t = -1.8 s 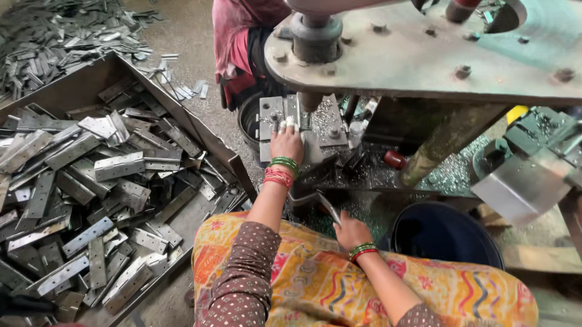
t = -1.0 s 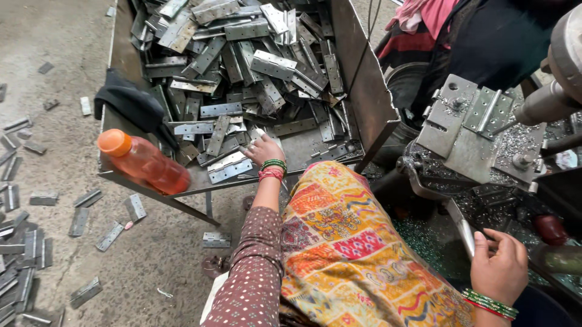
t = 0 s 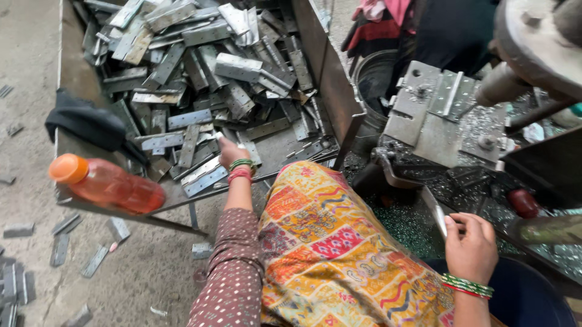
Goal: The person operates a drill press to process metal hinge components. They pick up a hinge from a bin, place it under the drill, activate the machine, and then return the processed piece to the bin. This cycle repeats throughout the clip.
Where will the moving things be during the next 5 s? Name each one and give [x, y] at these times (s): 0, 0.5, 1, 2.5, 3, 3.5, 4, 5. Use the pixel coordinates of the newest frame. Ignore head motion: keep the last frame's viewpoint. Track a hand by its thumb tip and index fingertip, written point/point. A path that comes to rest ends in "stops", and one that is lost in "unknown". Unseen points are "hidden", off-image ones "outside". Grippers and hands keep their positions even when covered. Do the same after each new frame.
bent steel drill press lever: [429, 200] [436, 203] [440, 203] [425, 206] [427, 199] [426, 202] [419, 205] [445, 208]
grey steel hinge: [229, 141] [352, 114] [454, 143] [459, 130] [460, 119] [468, 116] [466, 104] [432, 133]
left hand: [237, 150]/[224, 142] [331, 129]/[328, 107] [400, 156]/[417, 132] [435, 150]/[435, 140] [434, 146]/[435, 135] [437, 144]/[439, 132] [436, 130]/[434, 128] [423, 150]/[432, 139]
right hand: [448, 218]/[453, 218] [450, 224]/[458, 222] [451, 222]/[458, 222] [422, 237]/[435, 241] [427, 229]/[443, 232] [428, 232]/[443, 234] [420, 235]/[433, 239] [466, 222]/[485, 219]

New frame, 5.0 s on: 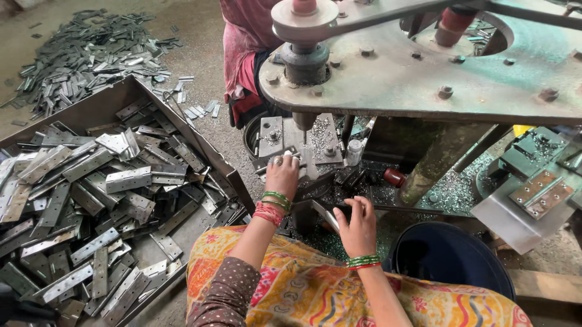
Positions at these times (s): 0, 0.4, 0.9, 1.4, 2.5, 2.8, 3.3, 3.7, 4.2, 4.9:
bent steel drill press lever: [318, 208] [319, 208] [320, 214] [321, 217] [322, 210] [321, 215] [320, 204] [333, 204] [316, 210] [323, 211]
grey steel hinge: [277, 159] [297, 167] [297, 157] [298, 147] [295, 130] stops
brown-tinted steel hinge: [100, 271] [100, 271] [100, 271] [100, 271] [100, 271] [100, 271] [100, 271] [103, 263] [118, 255] [300, 169]
left hand: [291, 171]/[292, 161] [299, 188]/[290, 169] [300, 176]/[293, 165] [297, 167]/[295, 161] [295, 154]/[295, 151] [294, 156]/[296, 156] [143, 236]/[140, 231] [104, 278]/[98, 270] [120, 268]/[101, 267] [307, 186]/[295, 172]
right hand: [335, 210]/[348, 202] [335, 211]/[347, 205] [327, 239]/[340, 232] [333, 242]/[342, 239] [330, 234]/[341, 232] [330, 237]/[341, 236] [340, 212]/[346, 214] [355, 214]/[361, 216] [331, 221]/[336, 216] [332, 223]/[340, 219]

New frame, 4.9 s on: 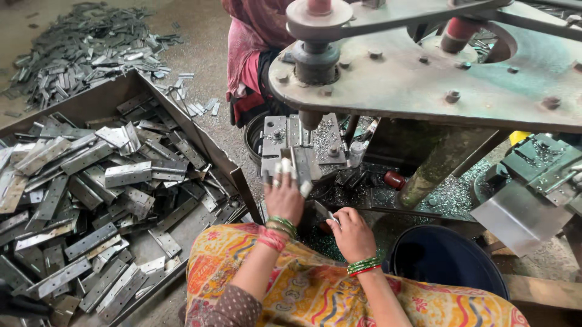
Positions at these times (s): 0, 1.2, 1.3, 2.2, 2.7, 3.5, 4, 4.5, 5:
brown-tinted steel hinge: [298, 165] [298, 143] [300, 142] [299, 130] [296, 132] [285, 159] [303, 162] [300, 155] [299, 141]
left hand: [305, 183]/[293, 169] [302, 165]/[299, 157] [301, 165]/[297, 160] [299, 156]/[298, 152] [297, 158]/[297, 156] [296, 159]/[295, 155] [310, 178]/[299, 170] [299, 180]/[295, 170] [301, 165]/[298, 162]
right hand: [329, 221]/[336, 217] [330, 241]/[342, 239] [331, 238]/[341, 236] [330, 229]/[343, 226] [328, 229]/[342, 225] [338, 208]/[353, 197] [333, 213]/[348, 203] [327, 241]/[341, 232] [330, 242]/[341, 236]

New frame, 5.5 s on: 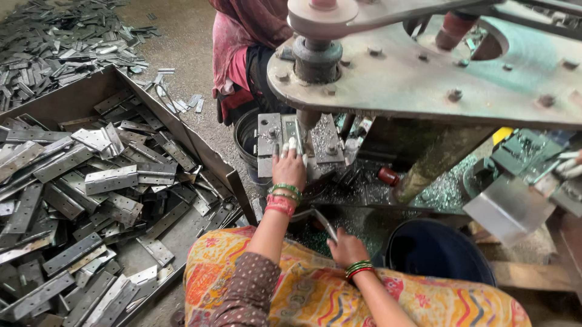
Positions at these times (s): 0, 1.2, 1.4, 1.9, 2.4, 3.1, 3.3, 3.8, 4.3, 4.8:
bent steel drill press lever: [319, 216] [324, 199] [325, 202] [328, 205] [326, 207] [324, 205] [323, 205] [327, 208] [328, 209] [325, 216]
brown-tinted steel hinge: [296, 136] [298, 124] [298, 124] [298, 124] [298, 124] [298, 124] [298, 123] [299, 116] hidden hidden
silver and grey steel hinge: [113, 302] [113, 302] [107, 302] [86, 311] [143, 215] [307, 159] [305, 156] [303, 151] [301, 139] [299, 134]
left hand: [300, 159]/[299, 156] [160, 241]/[161, 232] [133, 281]/[138, 268] [102, 292]/[100, 290] [157, 224]/[162, 214] [304, 184]/[298, 169] [304, 179]/[299, 168] [303, 174]/[301, 163] [307, 163]/[303, 162] [310, 159]/[304, 155]
right hand: [331, 242]/[339, 238] [350, 205]/[355, 203] [351, 209]/[355, 206] [349, 211]/[355, 209] [342, 216]/[348, 208] [338, 216]/[344, 208] [338, 218]/[345, 209] [337, 235]/[351, 228] [340, 239]/[349, 232] [338, 239]/[347, 236]

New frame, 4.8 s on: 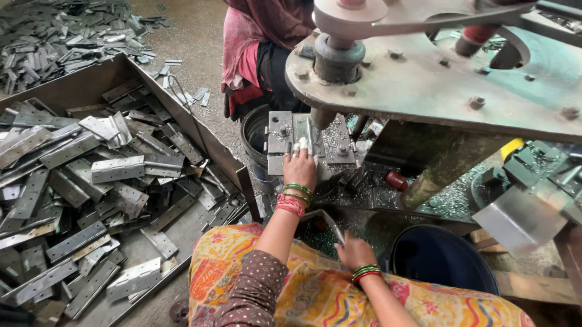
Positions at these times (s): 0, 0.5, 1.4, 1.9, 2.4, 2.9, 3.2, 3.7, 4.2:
bent steel drill press lever: [326, 216] [330, 214] [334, 207] [335, 206] [326, 214] [327, 203] [326, 208] [325, 216] [327, 208]
silver and grey steel hinge: [307, 133] [307, 124] [331, 178] [304, 159] [310, 153] [308, 146] [306, 135] [306, 132] [303, 125]
left hand: [315, 158]/[309, 154] [306, 149]/[305, 147] [319, 180]/[316, 178] [298, 173]/[286, 156] [313, 174]/[304, 159] [308, 164]/[304, 154] [308, 165]/[303, 156] [309, 157]/[307, 150] [304, 150]/[302, 145]
right hand: [338, 240]/[348, 237] [339, 241]/[351, 238] [355, 206]/[368, 194] [353, 207]/[365, 196] [333, 230]/[348, 224] [335, 226]/[349, 222] [336, 240]/[346, 235] [335, 242]/[345, 240] [336, 235]/[347, 232]

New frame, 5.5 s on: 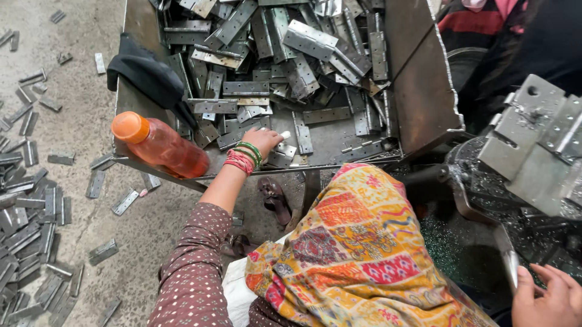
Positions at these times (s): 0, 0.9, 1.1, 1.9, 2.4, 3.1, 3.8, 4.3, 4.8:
bent steel drill press lever: [505, 245] [507, 249] [512, 249] [513, 254] [479, 243] [496, 241] [492, 242] [496, 249] [544, 269]
silver and grey steel hinge: [564, 125] [564, 125] [564, 125] [563, 143] [576, 138] hidden hidden hidden hidden
shiny silver steel hinge: [276, 150] [331, 147] [446, 139] outside outside outside outside outside outside
left hand: [266, 146]/[280, 140] [297, 150]/[310, 144] [392, 140]/[395, 133] [517, 218]/[519, 195] [514, 205]/[513, 192] [521, 189]/[521, 181] [528, 175]/[525, 167] [531, 180]/[529, 173] [540, 235]/[545, 229]
right hand: [523, 276]/[534, 280] [510, 276]/[522, 274] [514, 278]/[526, 276] [512, 278]/[527, 277] [464, 272]/[482, 278] [482, 273]/[503, 277] [485, 270]/[502, 278] [495, 276]/[508, 283] outside

